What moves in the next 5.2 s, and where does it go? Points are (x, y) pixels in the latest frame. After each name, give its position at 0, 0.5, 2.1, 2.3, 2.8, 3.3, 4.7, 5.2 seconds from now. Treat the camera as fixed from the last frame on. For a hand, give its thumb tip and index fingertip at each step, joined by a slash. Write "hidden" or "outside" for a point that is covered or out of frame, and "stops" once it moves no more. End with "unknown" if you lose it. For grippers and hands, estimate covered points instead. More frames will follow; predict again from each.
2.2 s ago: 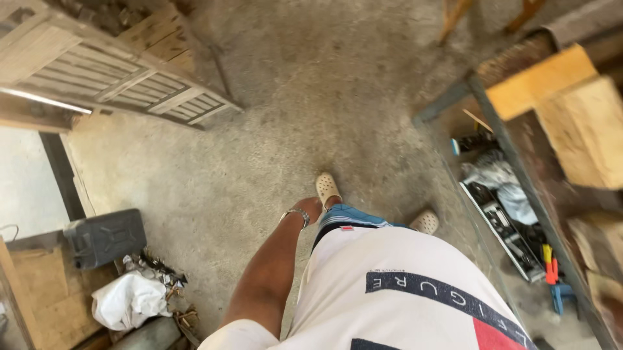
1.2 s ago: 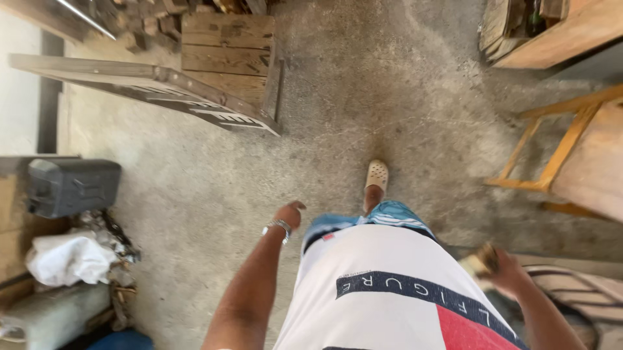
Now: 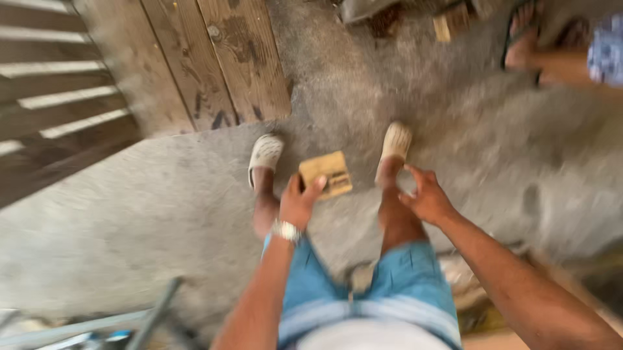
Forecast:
small wooden block with dark stains: (325, 176) (318, 199) (96, 7) outside (165, 340) outside outside outside
left hand: (325, 174)/(314, 171) (319, 199)/(295, 187) outside/(85, 10) outside (144, 348)/(155, 333) outside outside outside
right hand: (391, 194)/(400, 155) (383, 157)/(384, 130) outside outside outside unknown

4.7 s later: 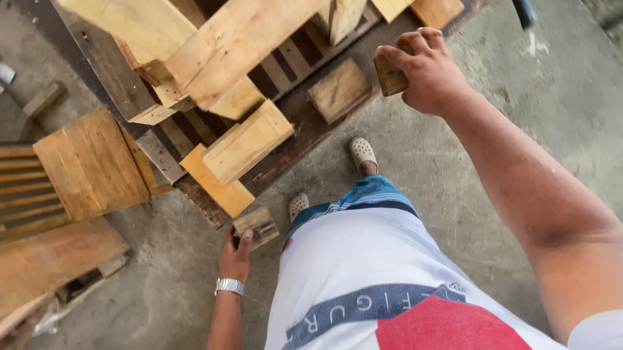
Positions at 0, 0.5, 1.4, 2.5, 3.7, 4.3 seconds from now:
small wooden block with dark stains: (256, 228) (293, 223) (295, 203) (361, 97) (357, 92) (359, 89)
small tan wooden block: (392, 74) (368, 70) (375, 70) (404, 30) stops
larger weathered gray wooden block: (340, 90) (340, 90) (340, 90) (340, 90) (328, 109) (330, 103)
left hand: (249, 232)/(240, 222) (288, 227)/(275, 222) (292, 205)/(275, 203) (374, 126)/(330, 93) (333, 143)/(315, 96) (335, 136)/(319, 88)
right hand: (412, 96)/(380, 52) (385, 89)/(352, 44) (395, 84)/(361, 51) (423, 68)/(397, 5) (372, 104)/(343, 73) (375, 99)/(345, 69)

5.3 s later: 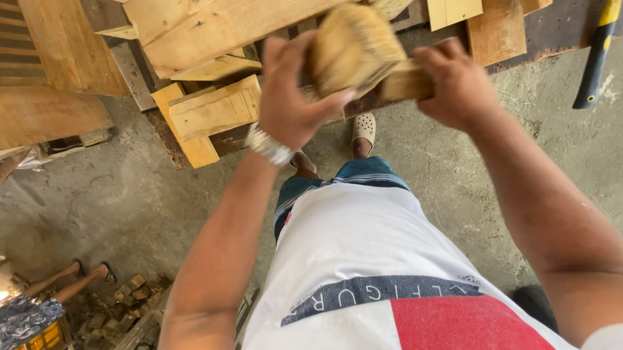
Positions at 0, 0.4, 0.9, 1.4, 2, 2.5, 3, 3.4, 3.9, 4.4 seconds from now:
small wooden block with dark stains: (355, 49) (280, 135) (306, 119) (273, 135) (242, 170) (224, 167) (207, 171) (228, 160) (330, 101) (306, 107)
small tan wooden block: (408, 83) (362, 95) (359, 96) (366, 96) hidden hidden hidden (367, 67) (426, 41) hidden
larger weathered gray wooden block: (315, 104) (312, 104) (312, 104) (324, 104) (416, 59) (384, 67) (374, 77) (400, 66) (485, 1) outside
wooden assembly of boards and legs: (229, 27) (229, 27) (229, 27) (229, 27) (229, 27) (229, 27) (229, 27) (229, 27) (229, 27) (282, 3)
left hand: (346, 100)/(313, 48) (264, 153)/(265, 127) (291, 136)/(293, 117) (256, 157)/(268, 143) (232, 183)/(236, 156) (210, 177)/(219, 152) (188, 181)/(200, 158) (212, 172)/(214, 140) (325, 103)/(306, 78) (311, 44)/outside
right hand: (426, 104)/(416, 51) (386, 111)/(363, 66) (369, 121)/(354, 61) (347, 123)/(343, 66) (363, 94)/(426, 68) (343, 76)/(412, 83) (349, 75)/(418, 97) (372, 72)/(441, 69) (429, 57)/(513, 10) (415, 31)/outside

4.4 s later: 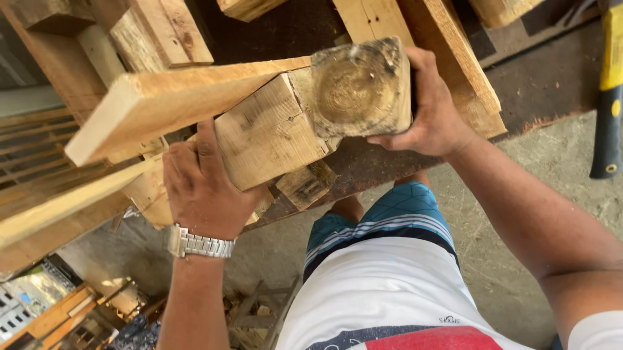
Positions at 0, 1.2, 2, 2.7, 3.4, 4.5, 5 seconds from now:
small wooden block with dark stains: (307, 184) (307, 184) (307, 184) (307, 184) hidden (295, 270) outside
larger weathered gray wooden block: (360, 88) (386, 211) (380, 175) (427, 178) (368, 177) (319, 148) (319, 148)
wooden assembly of boards and legs: (243, 141) (259, 209) (253, 185) (200, 104) (209, 162) stops
left hand: (268, 181)/(204, 122) (268, 217)/(252, 187) (259, 205)/(246, 173) (192, 162)/(130, 100) (284, 182)/(272, 166) (277, 293)/(300, 288) outside
right hand: (370, 141)/(395, 57) (384, 225)/(404, 168) (378, 211)/(409, 160) (427, 215)/(463, 149) (402, 203)/(384, 140) unknown

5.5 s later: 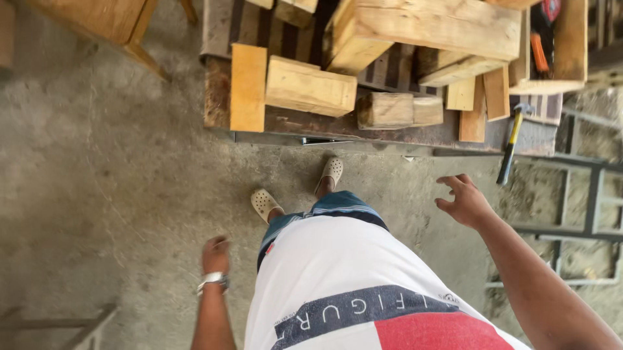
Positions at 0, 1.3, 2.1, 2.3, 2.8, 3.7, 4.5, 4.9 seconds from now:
small tan wooden block: (427, 110) (424, 129) (424, 129) (424, 129) (429, 130) stops
larger weathered gray wooden block: (386, 110) (393, 128) (369, 116) (378, 117) (398, 110) (389, 124) (403, 122) (404, 123)
left hand: (230, 239)/(226, 223) (412, 146)/(433, 96) (389, 119)/(362, 85) (378, 110)/(406, 96) (420, 125)/(400, 85) (390, 149)/(404, 118) (403, 142)/(409, 99) (405, 146)/(406, 102)
right hand: (442, 204)/(444, 181) (434, 145)/(434, 110) (431, 146)/(431, 110) (432, 145)/(431, 110) (434, 145)/(439, 111) stops

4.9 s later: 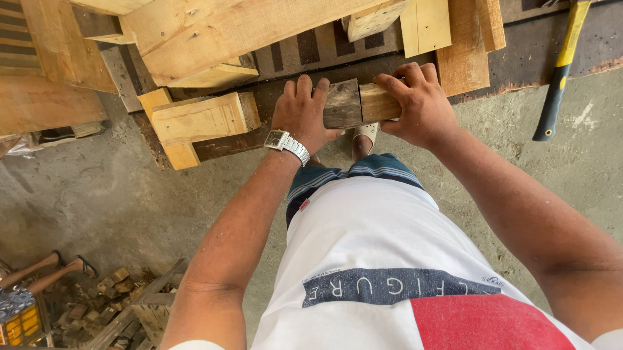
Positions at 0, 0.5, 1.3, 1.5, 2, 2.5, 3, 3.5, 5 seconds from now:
small tan wooden block: (381, 101) (380, 101) (376, 97) (376, 96) (374, 96) (368, 91) (367, 90) (393, 89) (393, 89)
short thin orange plank: (168, 130) (168, 130) (168, 130) (168, 130) (168, 130) (168, 130) (168, 130) (168, 130) (346, 103)
left hand: (340, 137)/(323, 81) (341, 137)/(324, 82) (351, 129)/(336, 74) (356, 129)/(334, 70) (296, 134)/(276, 84) (333, 126)/(292, 77) (329, 128)/(290, 77) (262, 158)/(255, 146) (318, 133)/(313, 87)
right hand: (387, 124)/(377, 77) (387, 124)/(377, 77) (384, 120)/(374, 72) (385, 121)/(372, 69) (379, 126)/(369, 64) (358, 123)/(364, 67) (358, 127)/(359, 67) (429, 131)/(445, 106) (411, 204)/(423, 192)

